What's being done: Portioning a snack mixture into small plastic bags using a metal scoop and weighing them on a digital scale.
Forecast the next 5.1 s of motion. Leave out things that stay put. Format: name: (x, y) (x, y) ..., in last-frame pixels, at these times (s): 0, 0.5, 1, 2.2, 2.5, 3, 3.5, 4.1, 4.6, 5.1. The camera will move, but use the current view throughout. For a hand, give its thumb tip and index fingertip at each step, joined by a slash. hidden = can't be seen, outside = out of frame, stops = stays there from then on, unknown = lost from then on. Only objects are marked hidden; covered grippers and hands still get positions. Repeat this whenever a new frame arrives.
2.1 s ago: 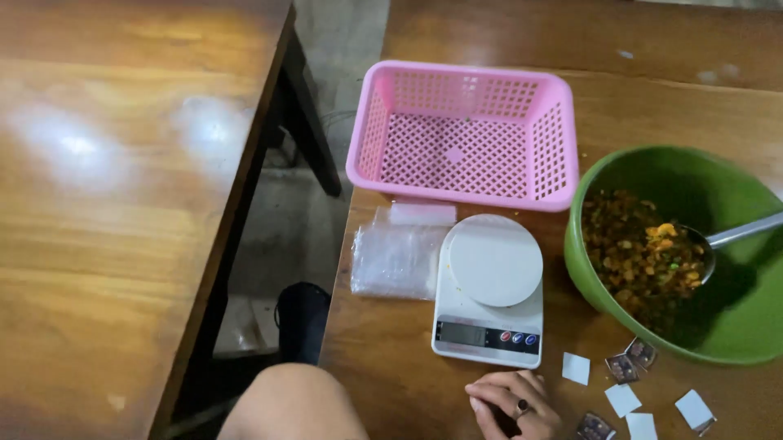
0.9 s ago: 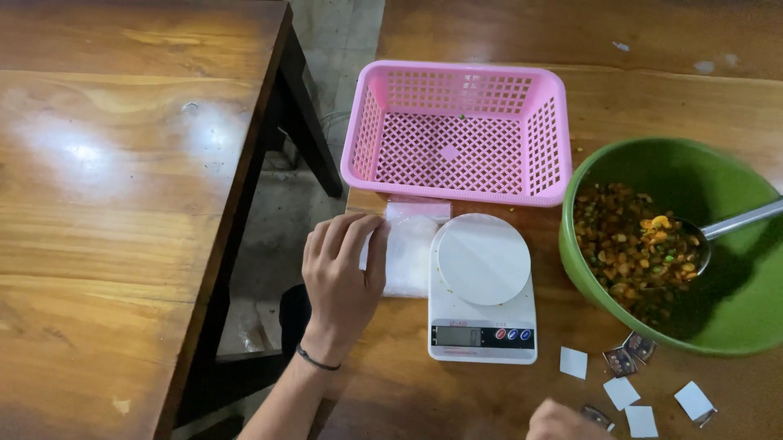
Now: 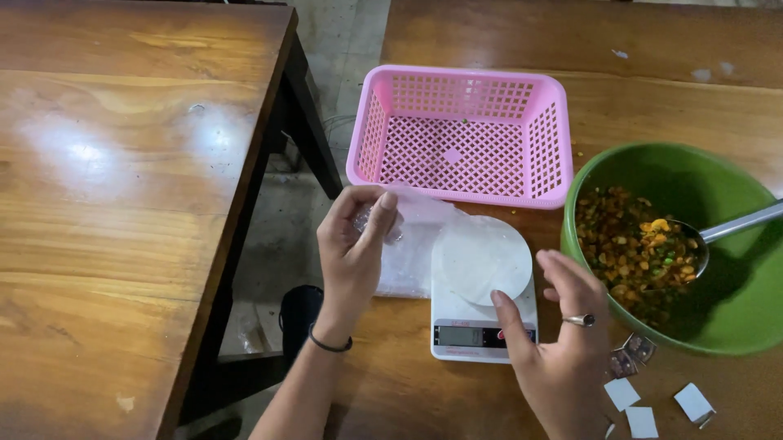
small clear plastic bag: (447, 242) (446, 278) (468, 252) (482, 260) (481, 246) (498, 211) (509, 215) (490, 232) (480, 265) (476, 312)
small clear plastic bag: hidden (392, 245) (345, 226) (353, 242) (355, 240) (361, 240) (363, 241) (379, 243) stops
left hand: (392, 200)/(392, 208) (373, 210)/(359, 233) (307, 202)/(314, 214) (400, 247)/(400, 223) (411, 252)/(415, 223) (414, 251)/(411, 218) (414, 251)/(418, 223) (445, 249)/(446, 226) (458, 224)/(453, 219) (467, 286)/(487, 265)
right hand: (501, 297)/(544, 257) (505, 293)/(502, 283) (520, 290)/(520, 280) (541, 293)/(553, 268) (526, 296)/(502, 278) (445, 274)/(509, 220) (463, 277)/(529, 231) (481, 271)/(503, 244) (459, 332)/(464, 293) (514, 294)/(555, 252)

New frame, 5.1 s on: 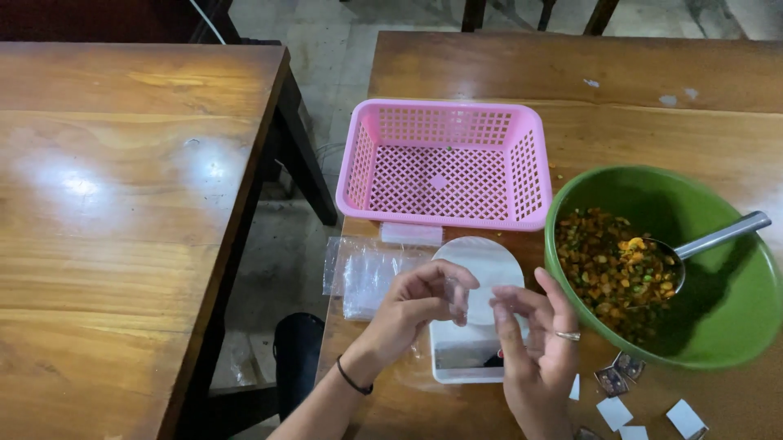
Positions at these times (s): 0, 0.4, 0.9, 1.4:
left hand: (455, 308)/(473, 286) (471, 289)/(461, 296) (451, 273)/(453, 272) (473, 294)/(468, 295)
right hand: (500, 314)/(537, 272) (490, 306)/(528, 271) (467, 327)/(499, 275) (489, 358)/(521, 268)

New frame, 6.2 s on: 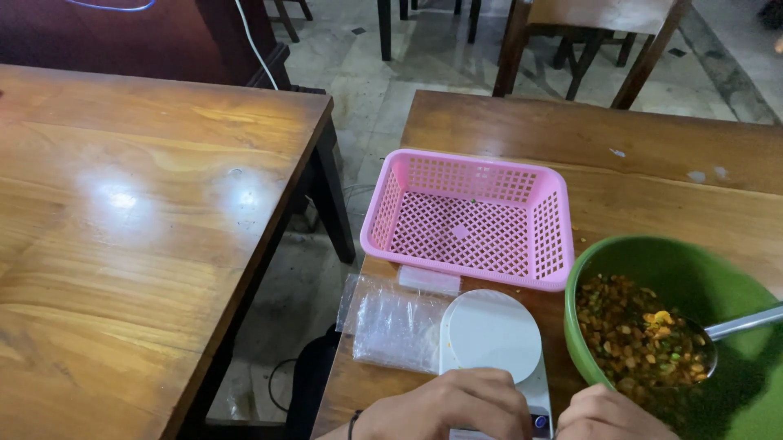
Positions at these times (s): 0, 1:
left hand: outside (518, 398)/(522, 403)
right hand: outside outside/(578, 412)

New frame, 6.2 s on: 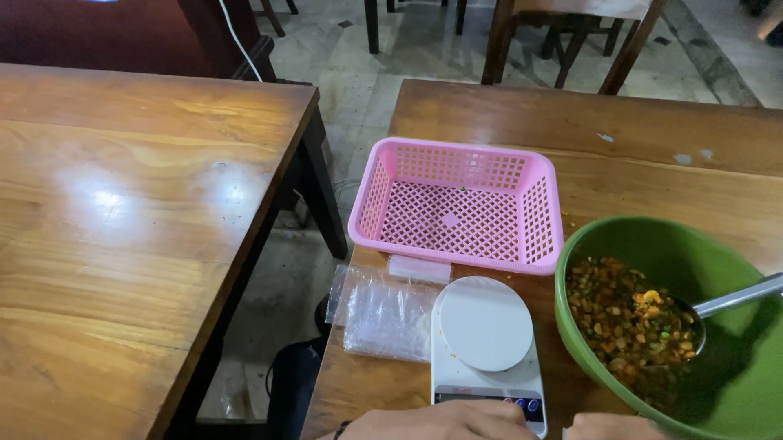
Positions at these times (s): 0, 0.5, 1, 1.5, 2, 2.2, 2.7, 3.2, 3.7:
small clear plastic bag: hidden hidden (525, 422) (573, 373) (569, 387) (558, 391) (555, 409) (562, 406) (568, 397)

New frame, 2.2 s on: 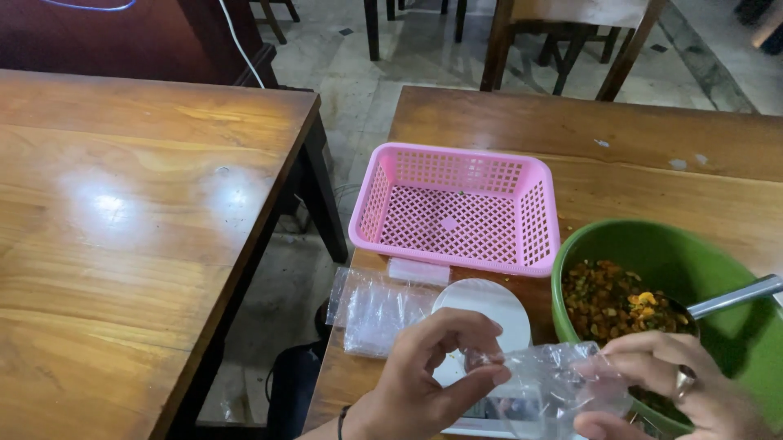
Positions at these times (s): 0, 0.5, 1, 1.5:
small clear plastic bag: (553, 386) (550, 404) (557, 401) (564, 394)
left hand: (507, 371)/(495, 340) (505, 398)/(525, 386) (509, 418)/(516, 374) (508, 414)/(519, 391)
right hand: (584, 417)/(580, 362) (590, 419)/(579, 382) (607, 404)/(589, 369) (595, 386)/(606, 405)

